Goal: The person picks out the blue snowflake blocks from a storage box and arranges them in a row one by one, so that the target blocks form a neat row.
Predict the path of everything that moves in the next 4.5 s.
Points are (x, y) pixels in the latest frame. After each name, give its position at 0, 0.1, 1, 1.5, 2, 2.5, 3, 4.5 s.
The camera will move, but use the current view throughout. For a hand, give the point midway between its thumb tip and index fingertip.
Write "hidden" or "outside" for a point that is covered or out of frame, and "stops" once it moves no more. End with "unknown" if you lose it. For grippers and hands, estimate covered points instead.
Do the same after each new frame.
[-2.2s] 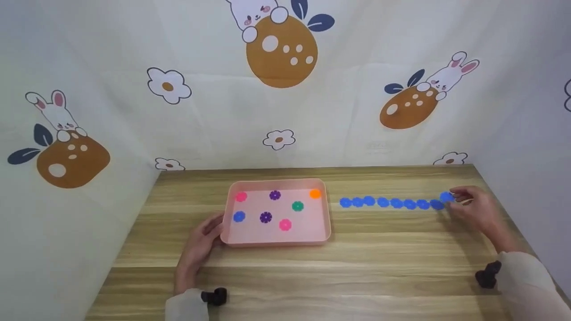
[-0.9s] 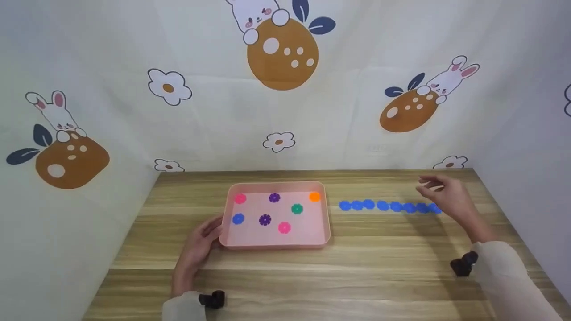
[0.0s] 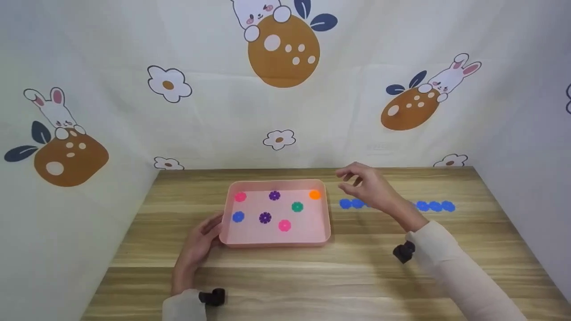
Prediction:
right hand: (333, 184) (324, 184) (238, 201) (234, 210) (238, 214) (238, 215) (235, 217) (239, 222)

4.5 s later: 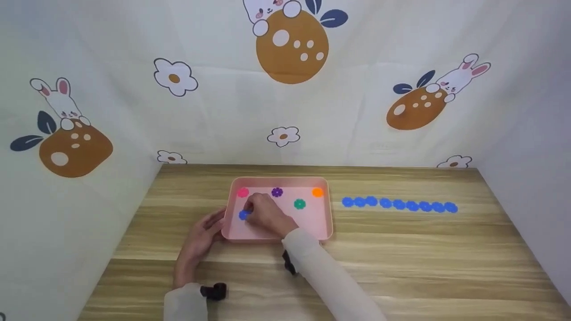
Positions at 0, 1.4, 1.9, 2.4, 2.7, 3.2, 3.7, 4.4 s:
blue snowflake block: (244, 215) (244, 217) (248, 212) (261, 207) (276, 201) (316, 180) (360, 179) (405, 183)
right hand: (241, 217) (240, 221) (244, 214) (259, 210) (275, 203) (316, 185) (361, 184) (407, 186)

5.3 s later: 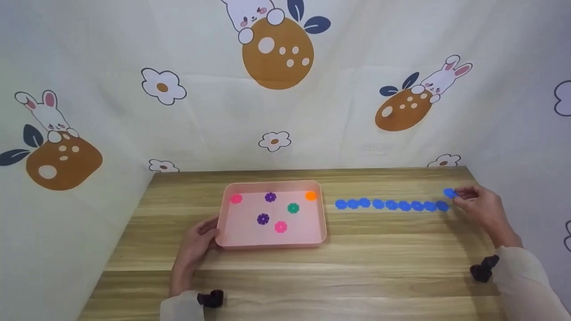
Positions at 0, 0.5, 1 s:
blue snowflake block: (450, 193) (454, 205) (453, 205)
right hand: (452, 198) (456, 209) (453, 210)

